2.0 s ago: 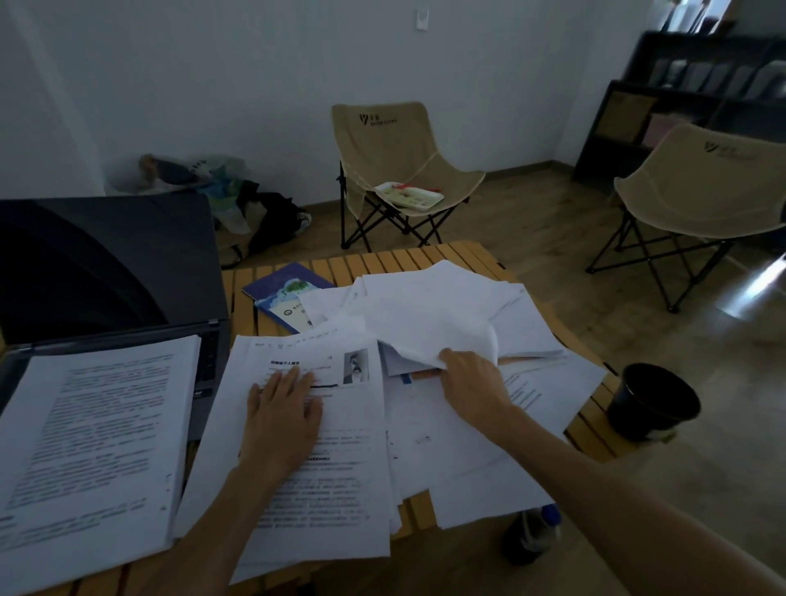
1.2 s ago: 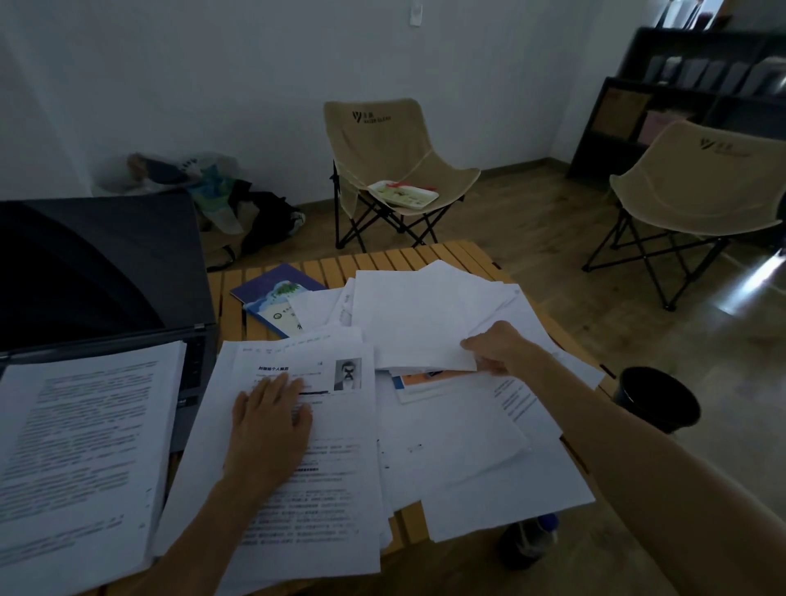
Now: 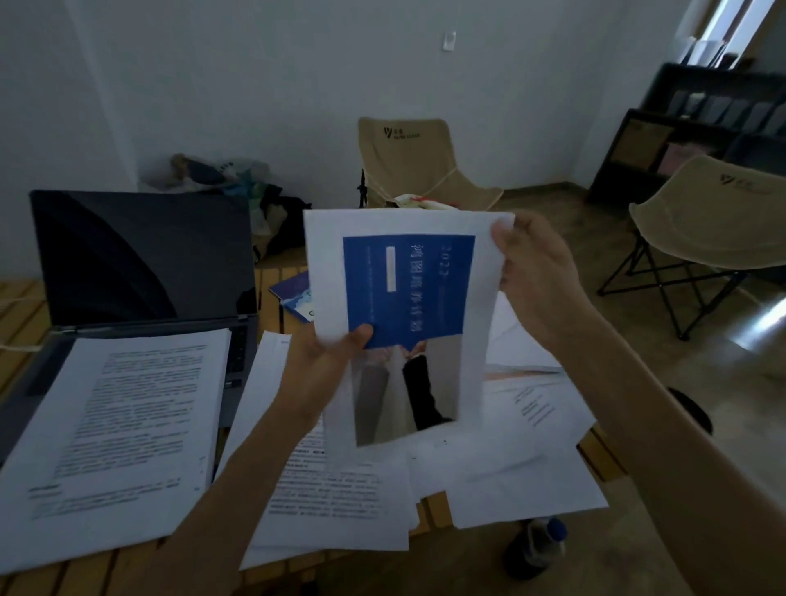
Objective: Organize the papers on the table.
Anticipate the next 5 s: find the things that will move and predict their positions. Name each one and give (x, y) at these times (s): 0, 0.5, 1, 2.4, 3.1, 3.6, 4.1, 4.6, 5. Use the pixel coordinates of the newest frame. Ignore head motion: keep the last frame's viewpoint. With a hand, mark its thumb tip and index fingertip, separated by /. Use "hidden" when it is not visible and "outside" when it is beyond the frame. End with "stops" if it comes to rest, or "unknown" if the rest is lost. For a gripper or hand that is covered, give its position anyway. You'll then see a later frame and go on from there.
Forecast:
document with blue cover: (403, 334) (332, 425) (276, 423) stops
sheaf topped by navy-banded resume: (506, 326) (506, 326) (463, 318) (491, 322) (424, 401) (410, 397) (393, 404) (339, 395) (335, 384)
left hand: (368, 326)/(353, 299) (281, 377)/(284, 368) (334, 390)/(322, 370) (401, 347)/(406, 352) (359, 372)/(348, 336) (362, 375)/(349, 329) (390, 382)/(384, 374) (255, 362)/(257, 367) (260, 365)/(254, 361)
right hand: (493, 229)/(484, 225) (382, 408)/(381, 415) (462, 367)/(458, 366) (518, 357)/(507, 374) (453, 385)/(448, 380) (438, 383)/(427, 375) (423, 382)/(415, 375) (446, 386)/(434, 379) (437, 376)/(436, 377)

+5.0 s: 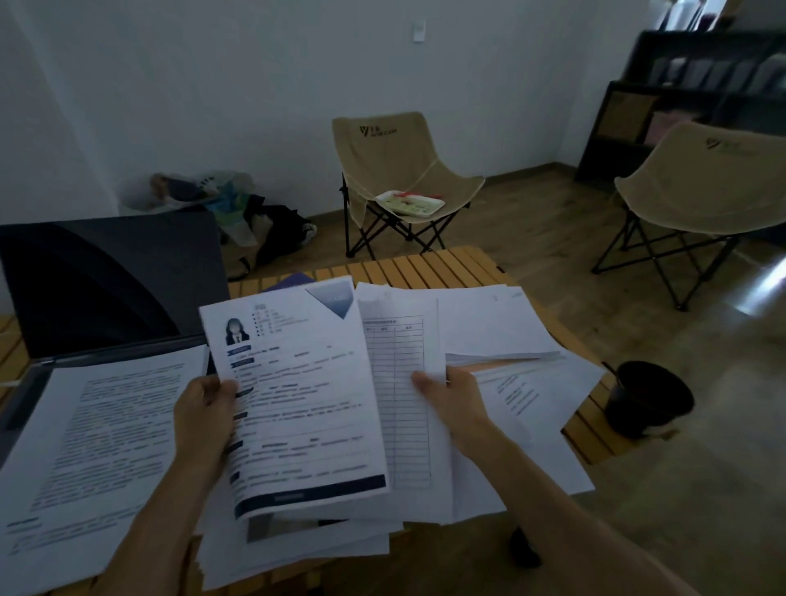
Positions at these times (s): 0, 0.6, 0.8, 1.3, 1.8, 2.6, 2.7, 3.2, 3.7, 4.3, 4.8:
sheaf topped by navy-banded resume: (301, 393) (329, 432) (275, 375) (326, 427) (311, 389) (288, 417) (295, 432) (315, 442) stops
sheaf of dense text pages: (481, 322) (481, 322) (481, 322) (481, 322) (481, 322) (481, 322) (481, 322) (481, 322) (451, 315) (457, 313) (457, 318)
left hand: (233, 380)/(228, 376) (283, 386)/(273, 379) (204, 373)/(204, 388) (260, 395)/(255, 388) (246, 334)/(249, 327) (236, 373)/(233, 358) (247, 394)/(240, 380) (304, 398)/(291, 374) (303, 399)/(289, 375) (307, 412)/(291, 404) (308, 410)/(290, 406)
right hand: (414, 373)/(414, 375) (386, 380)/(389, 401) (406, 374)/(406, 401) (387, 381)/(372, 392) (373, 362)/(359, 343) (373, 431)/(370, 431) (386, 442)/(383, 442) (435, 351)/(441, 352) (501, 322)/(525, 316) (510, 298)/(520, 294) (530, 287)/(526, 292)

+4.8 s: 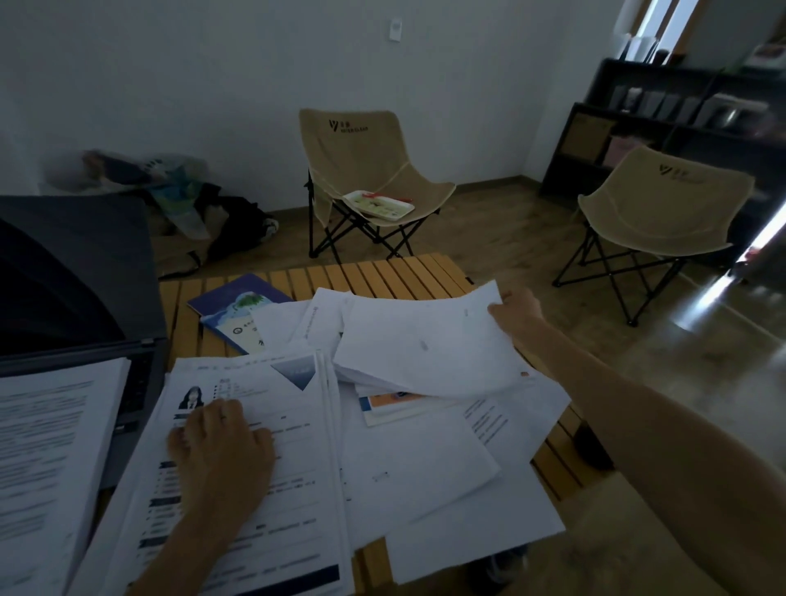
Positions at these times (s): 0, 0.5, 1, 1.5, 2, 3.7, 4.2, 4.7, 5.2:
sheaf of dense text pages: (427, 344) (424, 280) (345, 362) (308, 417) (273, 456) (362, 429) (333, 448) (319, 451) (330, 448)
left hand: (248, 438)/(227, 432) (356, 401)/(324, 338) (269, 310)/(268, 294) (217, 329)/(239, 343) (193, 391)/(197, 396) (267, 387)/(283, 402) (205, 412)/(208, 425) (225, 400)/(215, 420) (248, 384)/(275, 382)
right hand: (501, 303)/(497, 307) (526, 246)/(523, 240) (409, 355)/(398, 338) (377, 386)/(365, 372) (384, 417)/(375, 423) (437, 397)/(428, 401) (450, 387)/(449, 376) (327, 444)/(335, 419) (261, 480)/(301, 447)

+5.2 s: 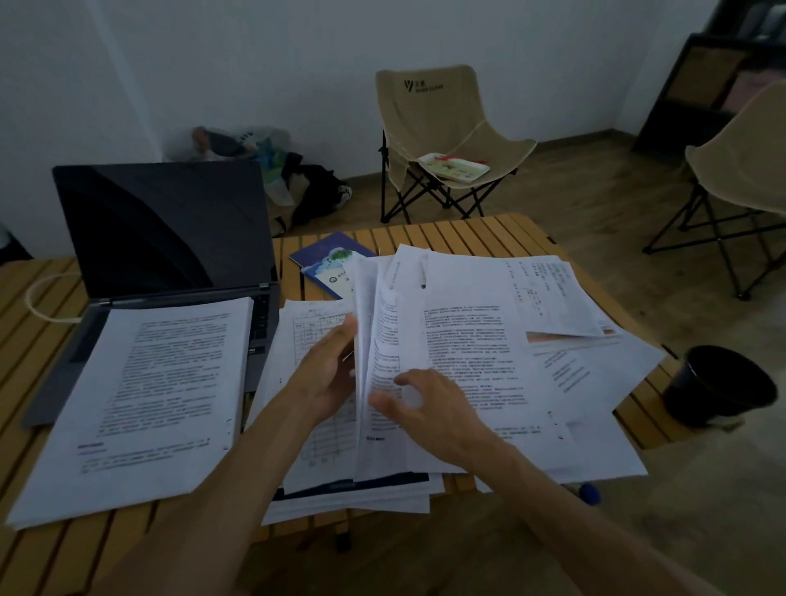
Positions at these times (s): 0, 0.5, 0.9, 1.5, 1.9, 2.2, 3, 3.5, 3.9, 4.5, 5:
sheaf of dense text pages: (424, 375) (424, 371) (419, 372) (423, 374) (370, 368) (348, 389) (350, 399) stops
resume with pale blue headings: (516, 291) (516, 291) (516, 291) (516, 291) (516, 291) (516, 291) (516, 291) (522, 272) (525, 284) (407, 280) (339, 355)
left hand: (354, 317)/(373, 320) (361, 328)/(369, 330) (347, 331)/(357, 333) (325, 320)/(347, 327) (334, 340)/(321, 307) (308, 360)/(281, 321) (372, 351)/(359, 324) (369, 352)/(353, 322) (369, 355)/(351, 325) (337, 315)/(343, 313) (329, 425)/(311, 393)
right hand: (372, 391)/(395, 376) (369, 389)/(383, 386) (374, 390)/(386, 389) (489, 367)/(509, 353) (463, 365)/(462, 341) (448, 379)/(446, 364) (450, 314)/(468, 301) (443, 308)/(447, 308) (495, 295)/(494, 299) (547, 351)/(560, 325) (482, 337)/(497, 329)

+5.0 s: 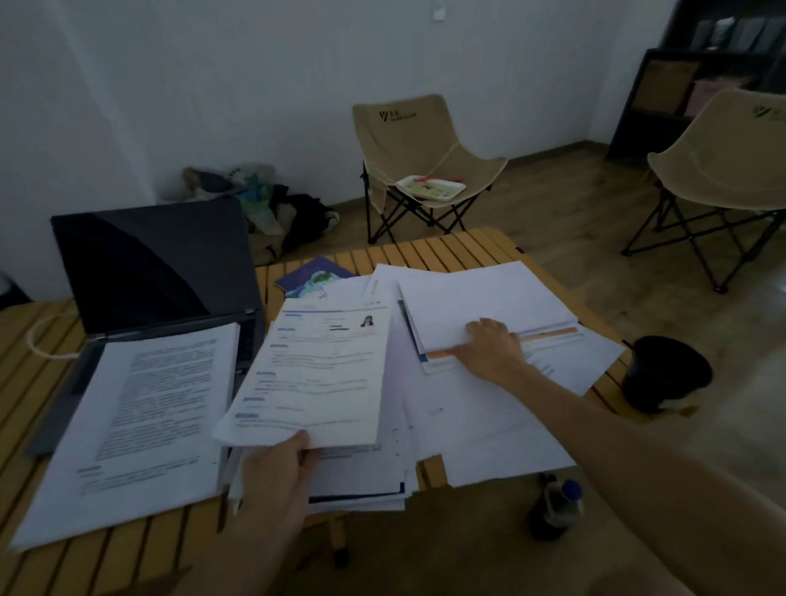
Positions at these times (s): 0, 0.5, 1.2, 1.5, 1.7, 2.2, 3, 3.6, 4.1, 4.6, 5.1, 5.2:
resume with pale blue headings: (317, 369) (323, 395) (323, 395) (323, 395) (323, 395) (323, 395) (323, 395) hidden hidden hidden hidden hidden
sheet with faint text: (481, 304) (481, 304) (481, 304) (471, 306) (468, 303) (504, 251) (399, 370) (338, 401) stops
resume with dark blue portrait photo: hidden hidden hidden hidden hidden (476, 326) (476, 326) (479, 326) (467, 330) (459, 306) (403, 305) (354, 360)
left hand: (309, 434)/(292, 406) (321, 423)/(324, 430) (357, 406)/(344, 391) (357, 407)/(344, 390) (358, 406)/(345, 389) (359, 385)/(346, 370) (334, 381)/(343, 374) (365, 414)/(353, 378) (367, 413)/(352, 379) (397, 394)/(377, 347) (309, 274)/(320, 285) (282, 317)/(289, 321)
right hand: (454, 344)/(469, 336) (529, 335)/(532, 325) (538, 318)/(562, 307) (551, 301)/(552, 307) (539, 296)/(547, 301) (533, 177)/(536, 186) (434, 276)/(429, 276) (527, 330)/(566, 318) (530, 334)/(542, 340) (518, 314)/(528, 310) (497, 311)/(506, 314) (473, 352)/(471, 360)

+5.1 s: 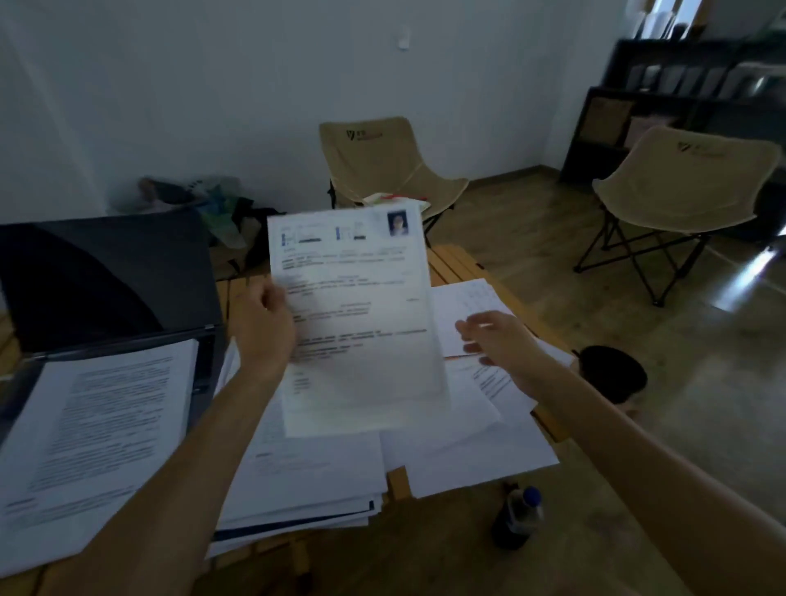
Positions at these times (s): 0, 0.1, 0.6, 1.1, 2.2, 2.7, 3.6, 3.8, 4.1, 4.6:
resume with dark blue portrait photo: (359, 320) (313, 373) (287, 415) (291, 405) (260, 419) (258, 417) (259, 307) (241, 296) (235, 305) (248, 311)
thick stack of mixed papers: (301, 492) (301, 492) (288, 433) (292, 423) (265, 434) (265, 432) (287, 303) (275, 292) (271, 303) (277, 306)
left hand: (271, 289)/(282, 300) (242, 332)/(250, 337) (252, 377)/(244, 368) (268, 358)/(249, 357) (243, 379)/(247, 365) (242, 380)/(246, 365) (263, 275)/(270, 264) (267, 262)/(272, 254) (255, 239)/(265, 249) (228, 215)/(243, 243)
right hand: (455, 324)/(464, 328) (434, 365)/(432, 372) (367, 400)/(367, 397) (373, 406)/(368, 403) (328, 401)/(335, 401) (324, 415)/(318, 403) (356, 358)/(355, 331) (351, 344)/(352, 324) (341, 363)/(339, 336) (341, 366)/(340, 346)

